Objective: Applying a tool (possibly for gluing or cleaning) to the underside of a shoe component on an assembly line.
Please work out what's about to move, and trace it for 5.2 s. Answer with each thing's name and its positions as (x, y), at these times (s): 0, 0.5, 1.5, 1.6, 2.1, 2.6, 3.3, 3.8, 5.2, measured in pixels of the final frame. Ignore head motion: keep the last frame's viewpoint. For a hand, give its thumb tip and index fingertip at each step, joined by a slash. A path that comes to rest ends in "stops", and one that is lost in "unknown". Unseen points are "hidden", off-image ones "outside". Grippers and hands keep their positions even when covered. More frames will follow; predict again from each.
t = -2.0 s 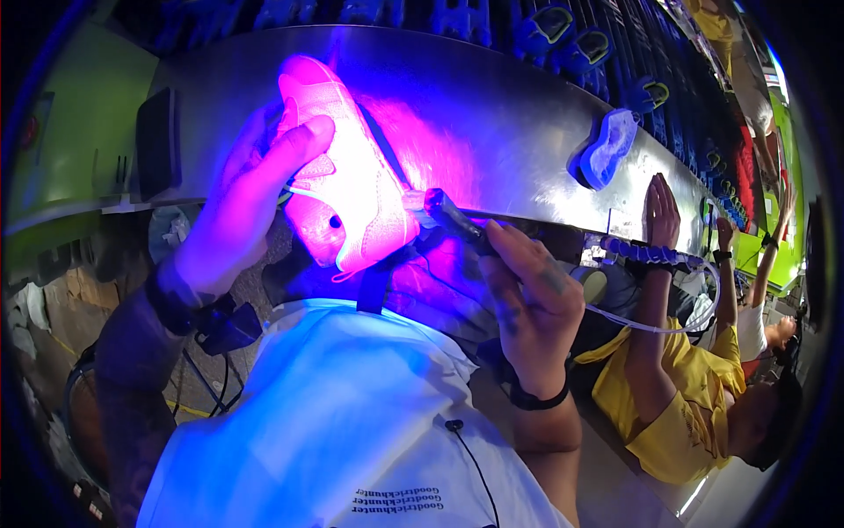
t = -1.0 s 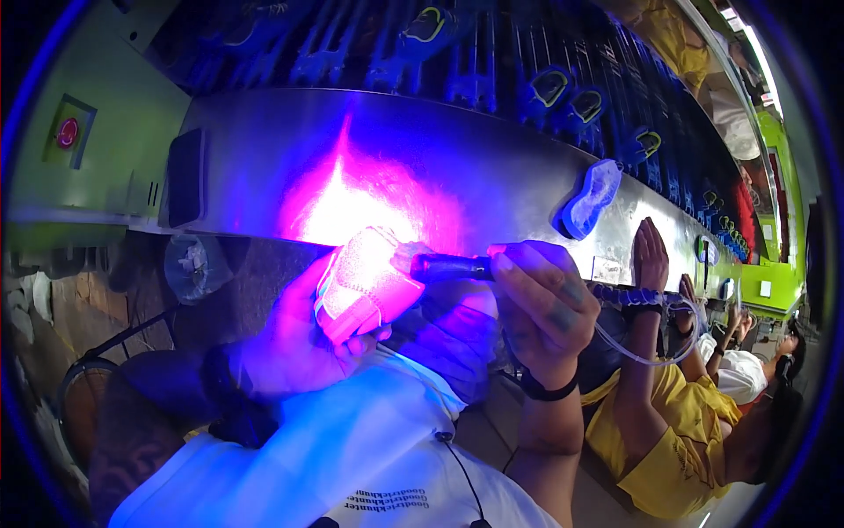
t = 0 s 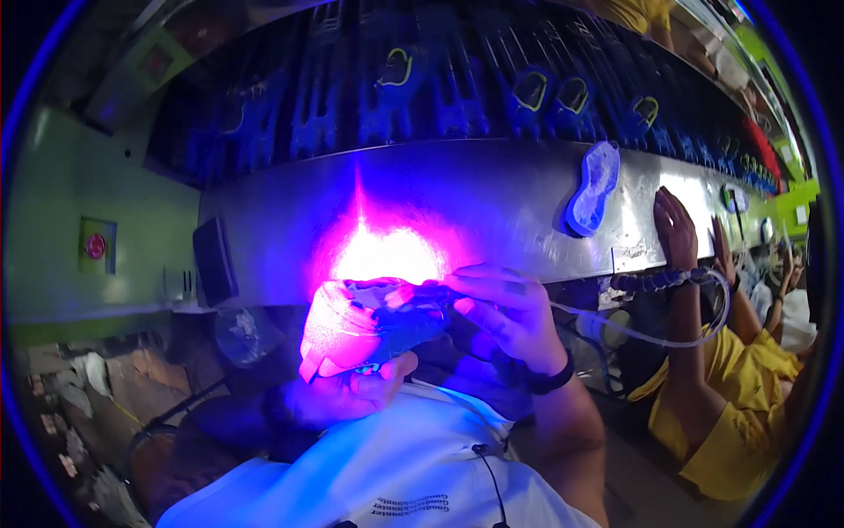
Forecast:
black-handled glue brush: (419, 293) (514, 203) (515, 201) (521, 202) (532, 201) (546, 201) (549, 190) (544, 191) (526, 206)
blue shoe upper with yellow collar: (369, 325) (411, 102) (431, 80) (435, 80) (469, 90) stops
left hand: (361, 329)/(412, 337) (416, 117)/(404, 92) (432, 98)/(428, 58) (433, 99)/(424, 59) (311, 147)/(315, 137) (354, 150)/(357, 144) (352, 154)/(352, 143) (348, 155)/(349, 145) (326, 155)/(338, 163)
right hand: (461, 310)/(451, 281) (522, 229)/(523, 207) (528, 221)/(522, 201) (529, 225)/(523, 205) (544, 219)/(538, 201) (554, 221)/(550, 202) (533, 210)/(533, 199) (515, 199)/(510, 185) (543, 224)/(538, 206)

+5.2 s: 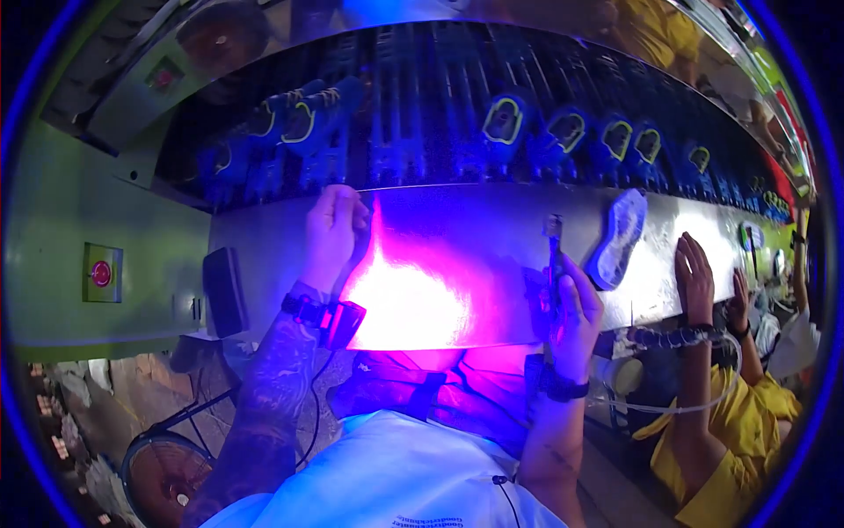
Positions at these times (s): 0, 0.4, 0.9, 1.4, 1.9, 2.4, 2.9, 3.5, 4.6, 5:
black-handled glue brush: (554, 257) (551, 256) (539, 254) (535, 258) (532, 257) (558, 261) (401, 300) (404, 327) (431, 341) (429, 376)
blue shoe upper with yellow collar: (314, 116) (314, 116) (314, 116) (314, 116) (342, 94) (374, 111) (362, 333) (362, 357) (386, 364) (377, 363)
left hand: (348, 191)/(361, 199) (334, 186)/(352, 204) (340, 191)/(353, 213) (345, 184)/(350, 213) (379, 86)/(366, 64) (398, 134)/(372, 80) (398, 372)/(330, 334) (391, 403)/(313, 364) (399, 452)/(413, 455) (399, 454)/(401, 447)
right hand: (569, 278)/(565, 257) (563, 275)/(560, 252) (544, 275)/(546, 254) (546, 283)/(540, 262) (547, 279)/(539, 253) (565, 284)/(555, 263) (421, 341)/(422, 306) (429, 368)/(426, 334) (451, 372)/(451, 344) (445, 400)/(445, 377)

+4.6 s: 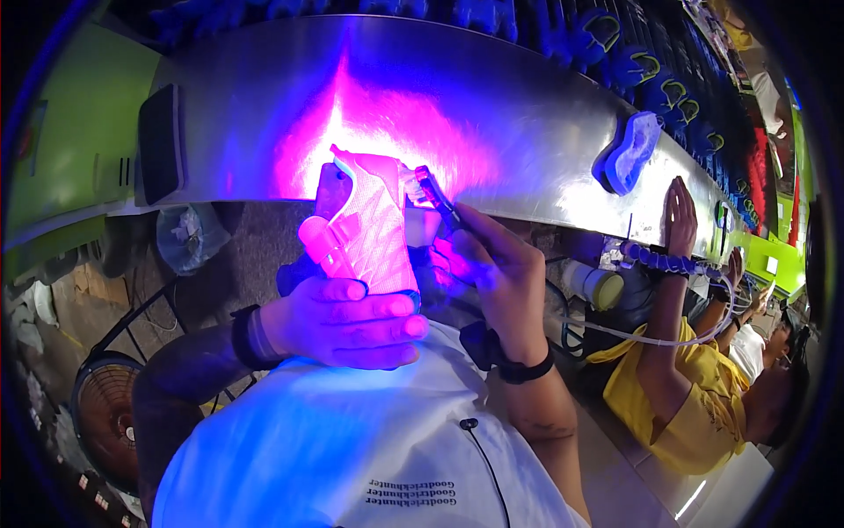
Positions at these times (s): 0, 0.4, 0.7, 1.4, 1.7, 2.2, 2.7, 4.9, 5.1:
black-handled glue brush: (439, 201) (431, 245) (426, 196) (445, 266) (469, 270) (517, 254) (512, 177) (493, 212) (480, 235)
blue shoe upper with yellow collar: (367, 231) (357, 228) (353, 227) (360, 237) (382, 236) (435, 211) (432, 141) (389, 211) (377, 198)
left hand: (390, 346)/(418, 350) (392, 350)/(408, 340) (381, 345)/(393, 334) (378, 296)/(374, 309) (408, 275)/(409, 250) (434, 244)/(443, 128) (441, 202)/(440, 40) (392, 293)/(361, 153) (379, 257)/(348, 131)
right hand: (462, 242)/(461, 208) (451, 278)/(450, 248) (443, 232)/(446, 204) (474, 307)/(473, 272) (491, 317)/(496, 279) (532, 311)/(556, 267) (535, 233)/(553, 188) (510, 259)/(527, 221) (503, 283)/(516, 245)

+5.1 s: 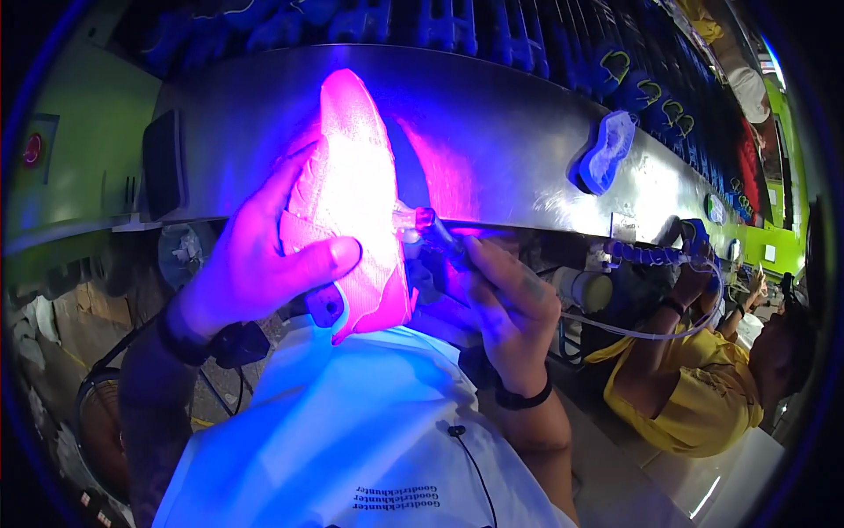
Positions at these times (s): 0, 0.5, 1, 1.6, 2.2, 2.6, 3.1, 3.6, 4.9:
black-handled glue brush: (442, 235) (450, 233) (452, 216) (466, 206) (482, 192) (476, 194) (459, 206) (456, 195) (555, 146)
blue shoe upper with yellow collar: (351, 209) (351, 181) (354, 172) (367, 174) (376, 190) (368, 206) (374, 235) (373, 231) (538, 17)
left hand: (347, 257)/(321, 149) (337, 181)/(329, 121) (339, 177)/(331, 120) (330, 136)/(348, 130) (317, 135)/(373, 175) (313, 188)/(387, 231) (352, 241)/(407, 270) (353, 248)/(385, 289) (494, 31)/outside
right hand: (469, 280)/(475, 241) (484, 278)/(483, 237) (487, 267)/(485, 224) (508, 258)/(510, 215) (535, 233)/(538, 194) (535, 224)/(540, 191) (507, 239)/(510, 203) (494, 234)/(493, 192) (559, 175)/(561, 155)

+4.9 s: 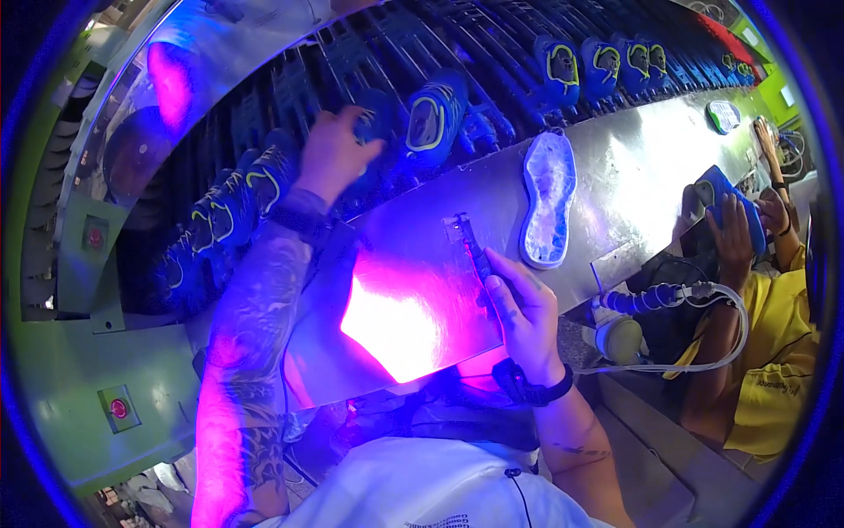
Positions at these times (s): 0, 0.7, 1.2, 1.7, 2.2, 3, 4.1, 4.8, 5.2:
black-handled glue brush: (473, 251) (479, 241) (476, 238) (380, 358) (359, 354) (373, 407) (389, 428) (364, 374) (335, 397)
blue shoe upper with yellow collar: (369, 132) (344, 177) stops
blue shoe upper with yellow collar: (270, 178) (267, 189) (258, 224) (304, 410) (358, 398) (336, 415) (336, 415) (306, 370) (331, 400)
left hand: (378, 147)/(359, 111) (250, 207)/(236, 205) (245, 240)/(221, 230) (339, 448)/(271, 392) (390, 450)/(385, 435) (389, 459)/(331, 471) (366, 441)/(294, 406) (327, 401)/(246, 329) (346, 464)/(287, 378)
right hand: (490, 282)/(487, 254) (496, 269)/(493, 242) (492, 266)/(496, 242) (397, 377)/(391, 350) (378, 369)/(377, 345) (395, 430)/(386, 407) (420, 461)/(408, 434) (384, 404)/(377, 373) (367, 422)/(348, 398)

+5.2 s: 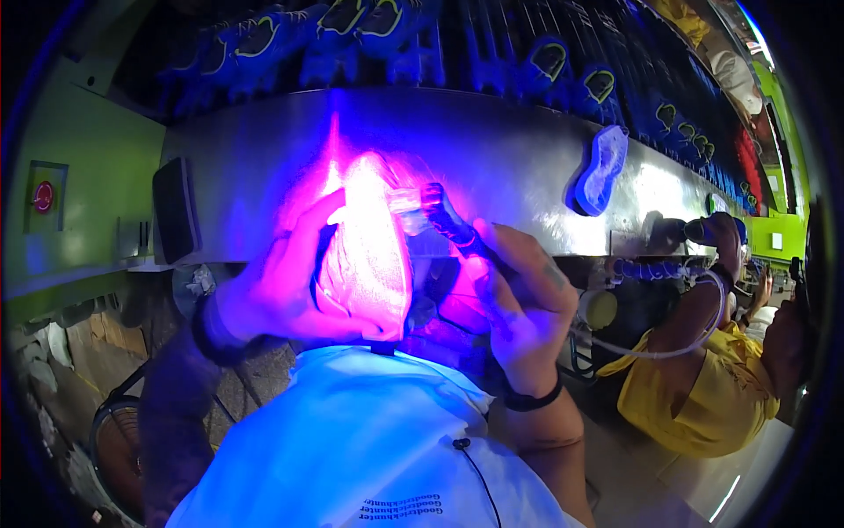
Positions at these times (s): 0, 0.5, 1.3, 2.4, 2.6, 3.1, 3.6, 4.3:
black-handled glue brush: (451, 222) (461, 248) (462, 231) (460, 259) (471, 253) (489, 224) (488, 234) (465, 197)
blue shoe upper with yellow collar: (367, 251) (371, 265) (385, 271) (359, 219) (364, 218) (380, 216) (382, 244) (367, 214)
left hand: (361, 339)/(345, 196) (362, 358)/(354, 210) (389, 332)/(370, 212) (349, 203)/(337, 154) (340, 186)/(339, 158) (320, 179)/(362, 184) (323, 228)/(401, 245) (342, 200)/(395, 223)
right hand: (473, 266)/(483, 224) (490, 295)/(489, 249) (482, 284)/(490, 248) (496, 300)/(495, 263) (506, 294)/(507, 258) (534, 268)/(531, 230) (541, 264)/(545, 234) (490, 229)/(481, 200)

